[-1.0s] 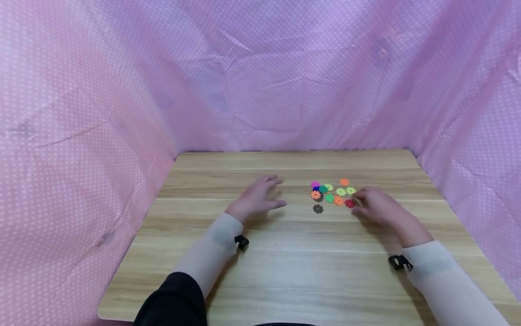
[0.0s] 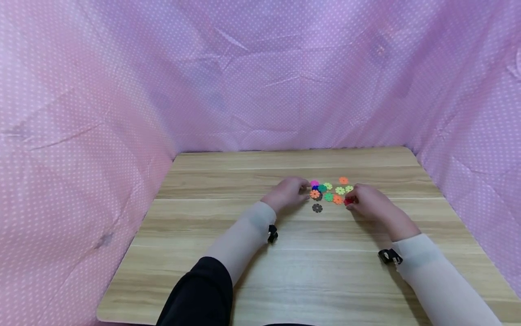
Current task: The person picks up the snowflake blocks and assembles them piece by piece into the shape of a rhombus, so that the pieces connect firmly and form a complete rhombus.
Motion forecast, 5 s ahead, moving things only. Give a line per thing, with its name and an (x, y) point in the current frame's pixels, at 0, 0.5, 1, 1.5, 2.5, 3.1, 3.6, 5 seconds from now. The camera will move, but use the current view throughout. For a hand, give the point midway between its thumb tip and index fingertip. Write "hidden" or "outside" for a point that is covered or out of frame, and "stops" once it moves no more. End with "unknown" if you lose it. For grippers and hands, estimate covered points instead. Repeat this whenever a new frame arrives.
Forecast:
red snowflake block: (348, 201) (348, 201) (347, 201) (332, 196) (307, 190) (306, 190) (306, 192) (302, 189)
orange snowflake block: (315, 194) (314, 193) (311, 193) (304, 193) (299, 190) (299, 190) (301, 191) (296, 188)
left hand: (310, 194) (312, 199) (312, 197) (303, 194) (296, 191) (296, 190) (297, 193) (293, 190)
right hand: (348, 208) (347, 206) (347, 206) (333, 199) (309, 191) (308, 189) (307, 191) (313, 207)

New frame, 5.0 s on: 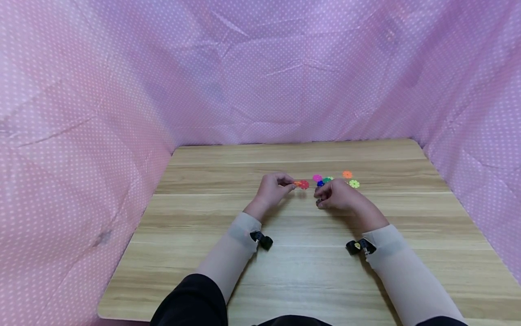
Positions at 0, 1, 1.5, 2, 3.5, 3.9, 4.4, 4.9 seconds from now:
brown snowflake block: (319, 202) (317, 190) (314, 183) stops
right hand: (316, 203) (319, 191) (316, 184) (313, 185) (318, 188) (318, 189) (320, 189) (320, 194)

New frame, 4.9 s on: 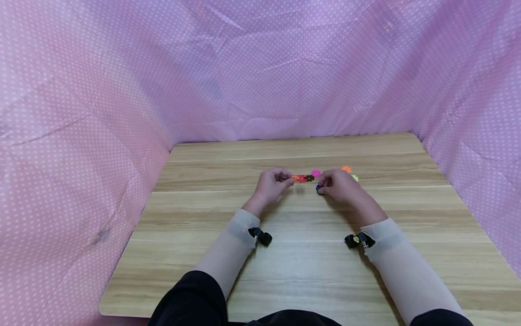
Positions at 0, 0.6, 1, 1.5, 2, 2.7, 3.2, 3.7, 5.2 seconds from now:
red snowflake block: (302, 178) (301, 178) (302, 179) (302, 181) (303, 182) (298, 197) (295, 198) stops
orange snowflake block: (296, 178) (295, 178) (295, 178) (296, 180) (296, 181) (293, 202) (289, 204) stops
brown snowflake block: (309, 178) (309, 178) (309, 179) (309, 181) (310, 180) (302, 192) (299, 192) stops
gray snowflake block: (321, 184) (318, 178) (318, 179) (316, 181) (316, 180) (307, 188) (304, 188) stops
blue snowflake block: hidden hidden hidden hidden hidden hidden hidden (323, 185) (309, 186)
left hand: (292, 180) (292, 180) (292, 181) (293, 181) (295, 183) stops
right hand: (318, 190) (320, 178) (319, 178) (317, 179) (318, 178) (310, 186) (311, 184) (320, 187) (310, 186)

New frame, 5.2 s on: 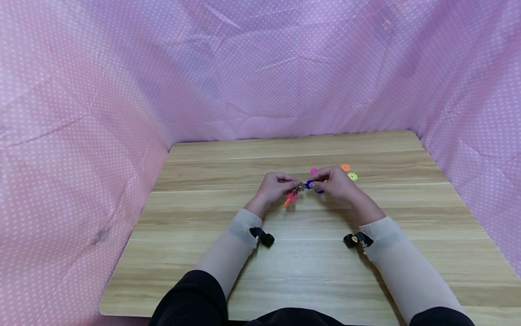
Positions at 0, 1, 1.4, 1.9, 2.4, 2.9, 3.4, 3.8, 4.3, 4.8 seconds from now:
orange snowflake block: (287, 203) (291, 209) (296, 210) stops
blue snowflake block: (319, 191) (319, 191) (319, 191) (319, 189) (319, 190) (313, 180) (313, 180) (312, 183) (313, 182) (312, 179)
right hand: (309, 185) (306, 187) (310, 184) (318, 190) (319, 189) (315, 179) (313, 176) (313, 179) (313, 177) (336, 183)

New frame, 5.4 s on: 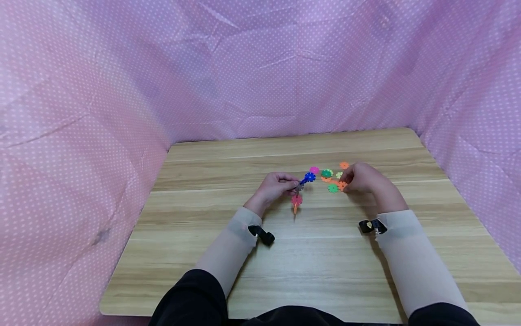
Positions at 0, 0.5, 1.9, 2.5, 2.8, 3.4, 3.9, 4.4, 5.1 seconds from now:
red snowflake block: (296, 199) (297, 199) (300, 203) (300, 213) (301, 217) (301, 217) (301, 218) (300, 220) (300, 223)
orange snowflake block: (295, 208) (294, 208) (298, 213) (300, 222) (301, 226) (303, 227) (302, 227) (302, 230) (300, 232)
brown snowflake block: (297, 193) (297, 193) (300, 196) (300, 207) (300, 211) (300, 210) (300, 211) (300, 212) (300, 215)
gray snowflake block: (299, 187) (298, 187) (302, 192) (301, 200) (300, 203) (299, 203) (299, 203) (299, 205) (299, 209)
blue snowflake block: (304, 181) (304, 182) (308, 186) (305, 194) (303, 197) (302, 195) (303, 196) (303, 198) (303, 201)
blue snowflake block: (310, 177) (310, 178) (315, 183) (310, 188) (309, 191) (307, 190) (308, 190) (309, 192) (310, 195)
orange snowflake block: (342, 186) (333, 178) (320, 177) (315, 182) (312, 184) (310, 182) (311, 183) (312, 185) (314, 189)
light green snowflake block: (332, 187) (332, 187) (332, 187) (332, 187) (332, 187) (332, 188) (330, 187) (322, 181) (319, 184)
left hand: (298, 184) (298, 184) (302, 187) (306, 186) (307, 187) (306, 186) (306, 187) (307, 188) (308, 191)
right hand: (343, 188) (335, 178) (322, 178) (317, 181) (315, 182) (331, 187) (330, 187) (323, 179) (318, 180)

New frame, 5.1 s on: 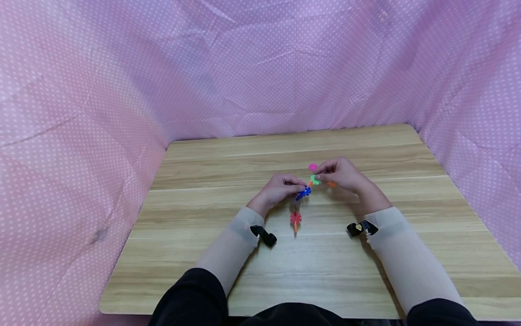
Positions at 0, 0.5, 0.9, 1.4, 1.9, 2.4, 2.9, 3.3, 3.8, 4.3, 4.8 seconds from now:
red snowflake block: (296, 218) (295, 218) (298, 216) (314, 220) (320, 227) (322, 223) (321, 220) (321, 219) (324, 218) (333, 210) (335, 207)
orange snowflake block: (296, 227) (295, 227) (299, 226) (319, 229) (326, 234) (329, 228) (329, 226) (329, 226) (332, 223) (342, 211) (344, 208)
brown snowflake block: (296, 211) (295, 211) (297, 209) (309, 213) (313, 221) (315, 216) (314, 214) (314, 214) (316, 213) (324, 207) (326, 204)
gray snowflake block: (296, 205) (294, 205) (295, 202) (305, 207) (307, 214) (308, 211) (308, 210) (307, 209) (310, 208) (317, 204) (318, 202)
blue snowflake block: (300, 197) (299, 197) (299, 194) (305, 199) (307, 206) (307, 204) (305, 201) (305, 201) (307, 200) (313, 198) (314, 196)
light green snowflake block: (315, 180) (314, 181) (312, 179) (308, 177) (305, 184) (304, 181) (302, 179) stops
orange snowflake block: (332, 184) (332, 184) (332, 184) (332, 184) (332, 184) (332, 184) (332, 184) (332, 181) (330, 180) (315, 176) (309, 177)
left hand: (304, 187) (305, 186) (303, 184) (303, 183) (302, 180) (299, 179) stops
right hand: (315, 177) (313, 178) (312, 175) (311, 174) (306, 180) (318, 175) (333, 178) (333, 182) (331, 180) (315, 178) (309, 179)

